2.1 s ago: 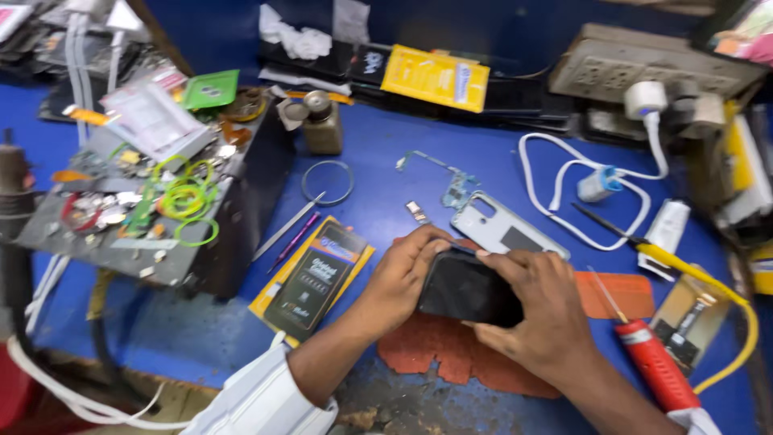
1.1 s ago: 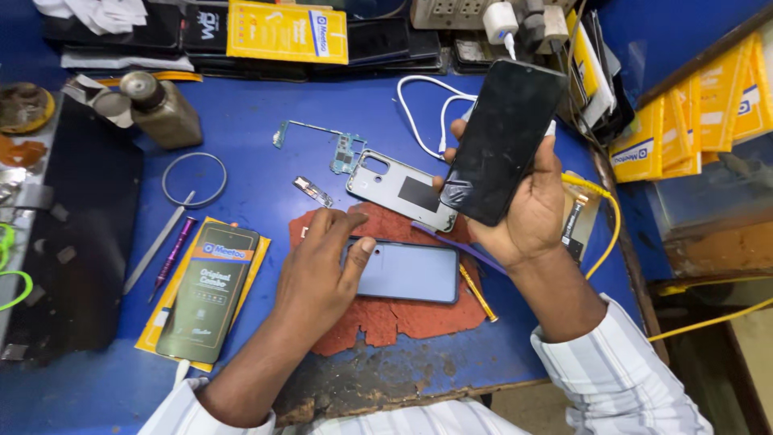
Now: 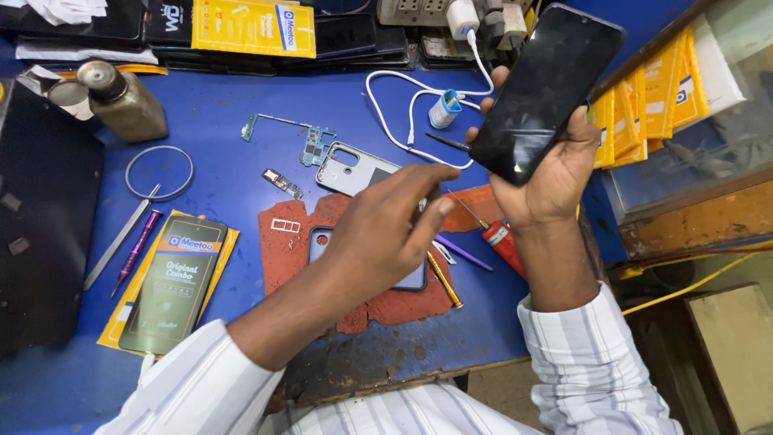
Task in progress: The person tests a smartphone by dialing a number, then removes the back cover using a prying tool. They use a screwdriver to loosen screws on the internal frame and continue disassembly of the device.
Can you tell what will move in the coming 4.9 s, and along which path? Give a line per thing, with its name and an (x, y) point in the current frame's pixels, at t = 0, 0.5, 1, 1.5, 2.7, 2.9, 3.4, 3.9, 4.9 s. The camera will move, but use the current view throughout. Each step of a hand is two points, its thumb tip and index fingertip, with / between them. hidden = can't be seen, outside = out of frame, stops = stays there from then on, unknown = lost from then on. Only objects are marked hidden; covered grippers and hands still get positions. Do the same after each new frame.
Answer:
dark smartphone: (546, 94) (553, 79) (546, 84) (577, 74) (525, 85) (517, 85) (523, 79) (527, 78) (522, 83)
left hand: (449, 202)/(453, 171) (503, 201)/(522, 162) (468, 190)/(486, 145) (474, 192)/(506, 129) (447, 165)/(472, 121) (464, 193)/(496, 143) (445, 167)/(472, 114) (454, 177)/(486, 130) (439, 171)/(482, 103)
right hand: (589, 112)/(532, 73) (586, 108)/(537, 64) (524, 114)/(552, 65) (546, 113)/(593, 61) (557, 103)/(518, 68) (552, 101)/(515, 67) (560, 101)/(518, 64) stops

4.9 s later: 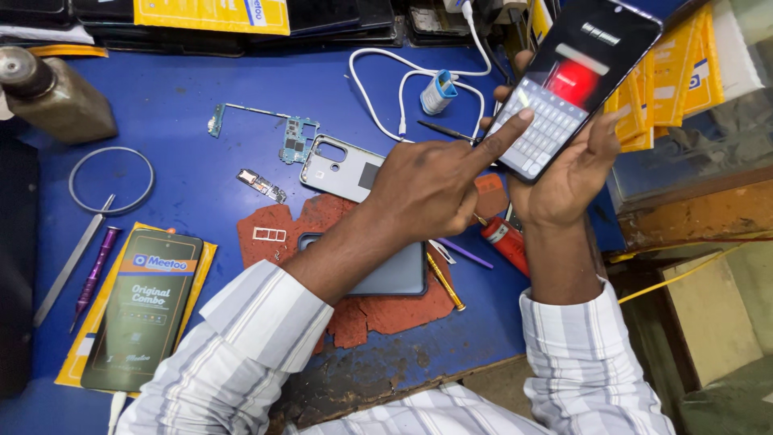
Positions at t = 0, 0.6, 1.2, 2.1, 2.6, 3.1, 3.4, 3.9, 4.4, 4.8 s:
dark smartphone: (571, 89) (540, 96) (551, 91) (533, 97) (537, 94) (549, 89) (530, 89) (514, 93) (517, 100) (516, 101)
left hand: (460, 186)/(520, 112) (455, 183)/(518, 86) (451, 164)/(489, 82) (481, 171)/(505, 95) (478, 171)/(501, 91) (500, 197)/(476, 90) (493, 189)/(462, 85) (462, 178)/(449, 77) (461, 180)/(454, 80) (460, 181)/(456, 80)
right hand: (625, 122)/(560, 64) (590, 127)/(531, 72) (611, 121)/(544, 68) (590, 124)/(524, 73) (591, 122)/(526, 74) (607, 112)/(543, 69) (582, 117)/(529, 62) (560, 108)/(553, 93) (551, 113)/(564, 95) (549, 115)/(565, 91)

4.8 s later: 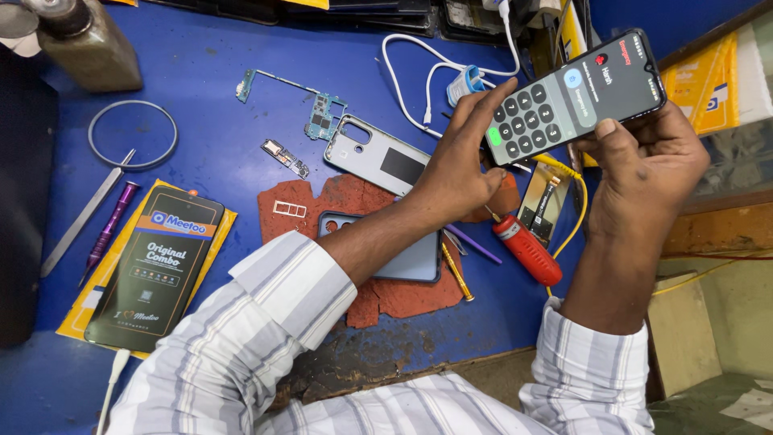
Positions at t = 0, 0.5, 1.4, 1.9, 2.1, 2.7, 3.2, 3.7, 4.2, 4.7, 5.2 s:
dark smartphone: (574, 98) (578, 102) (578, 107) (582, 109) (584, 110) (584, 107) (590, 109) (592, 105) (589, 102) (590, 158) (417, 309)
left hand: (503, 170)/(520, 71) (507, 170)/(519, 62) (511, 171)/(541, 68) (501, 175)/(586, 113) (504, 187)/(582, 116) (506, 178)/(588, 108) (541, 190)/(599, 108) (518, 174)/(542, 72) (541, 195)/(528, 78) (526, 163)/(549, 53) (354, 317)/(351, 304)
right hand: (605, 114)/(622, 93) (606, 124)/(626, 102) (602, 126)/(622, 104) (608, 128)/(628, 106) (607, 127)/(625, 104) (607, 129)/(622, 110) (609, 135)/(624, 113) (614, 128)/(638, 103) (564, 153)/(596, 113) (591, 204)/(624, 176) (443, 317)/(442, 299)

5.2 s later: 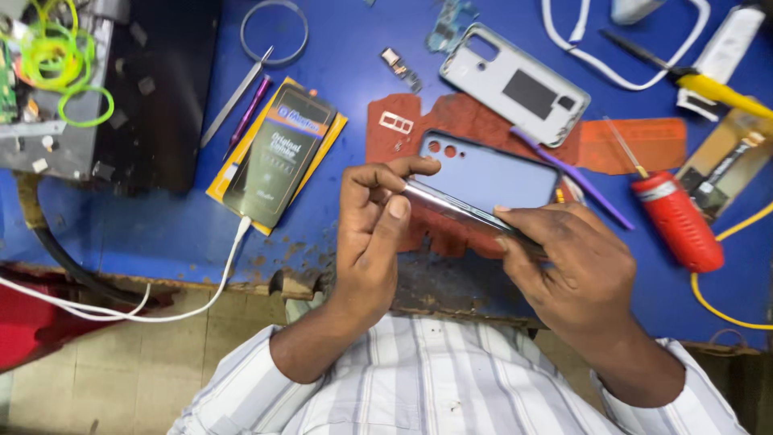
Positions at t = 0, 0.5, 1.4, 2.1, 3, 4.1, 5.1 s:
dark smartphone: (473, 214) (430, 205) (427, 213) (436, 217) (431, 272) (462, 215) (469, 181)
left hand: (402, 201)/(402, 189) (356, 204)/(367, 203) (360, 211)/(366, 213) (362, 207)/(366, 209) (474, 280)/(479, 257) (463, 171)/(481, 139) (409, 157)/(411, 123)
right hand: (505, 236)/(507, 213) (467, 218)/(470, 202) (453, 231)/(463, 208) (475, 231)/(475, 216) (620, 247)/(639, 208) (656, 158)/(654, 129) (573, 163)/(521, 162)

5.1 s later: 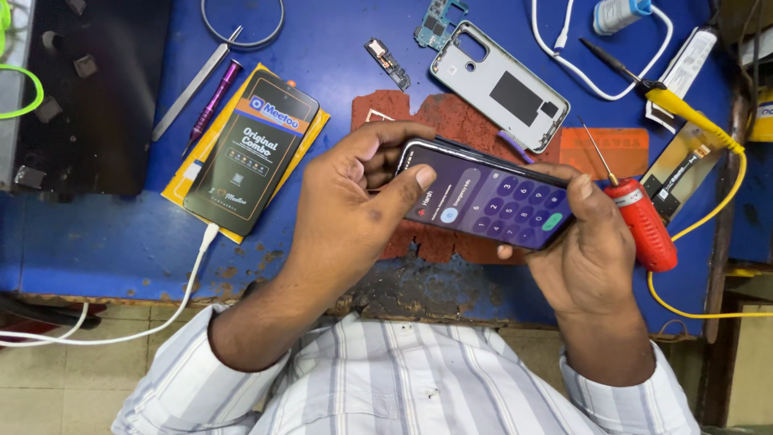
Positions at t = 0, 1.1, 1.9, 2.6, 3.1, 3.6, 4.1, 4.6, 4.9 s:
dark smartphone: (486, 196) (496, 209) (475, 212) (450, 205) (449, 203) (453, 203) (453, 202) (432, 201) (364, 192)
left hand: (430, 172)/(430, 134) (437, 213)/(446, 181) (437, 193)/(438, 157) (435, 186)/(440, 130) (432, 174)/(442, 126) (355, 140)/(441, 117) (430, 169)/(450, 138) (435, 195)/(436, 165) (355, 176)/(349, 125)
right hand: (588, 182)/(531, 176) (536, 235)/(543, 206) (506, 236)/(512, 205) (475, 240)/(481, 225) (471, 236)/(477, 219) (474, 236)/(481, 217) (472, 228)/(474, 211) (472, 240)/(469, 220) (498, 246)/(499, 226)

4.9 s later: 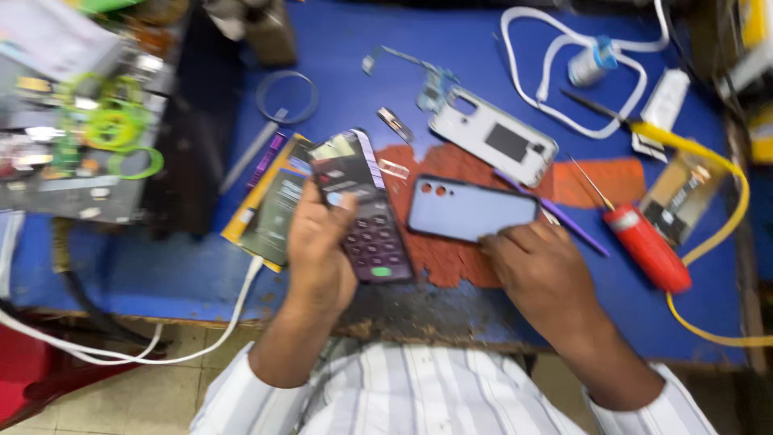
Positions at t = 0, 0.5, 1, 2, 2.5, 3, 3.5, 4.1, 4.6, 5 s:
dark smartphone: (361, 208) (341, 242) (323, 234) (392, 222) (426, 215) (496, 193) (499, 185) (459, 183) (478, 175) (487, 188)
blue phone case with dark rim: (473, 213) (555, 145) (557, 137) stops
left hand: (352, 195)/(348, 160) (285, 195)/(378, 167) (261, 193)/(355, 164) (378, 219)/(385, 199) (385, 184)/(417, 172) (451, 146)/(493, 131) (455, 136)/(501, 121) (463, 165)/(469, 136) (477, 170)/(482, 145) (490, 185)/(492, 166)
right hand: (485, 255)/(484, 237) (556, 185)/(563, 183) (454, 260)/(456, 243) (418, 280)/(415, 252) (456, 277)/(447, 236) (503, 276)/(507, 207) (490, 261)/(508, 191) (473, 228)/(470, 201) (520, 192)/(528, 154) (517, 203)/(524, 178)

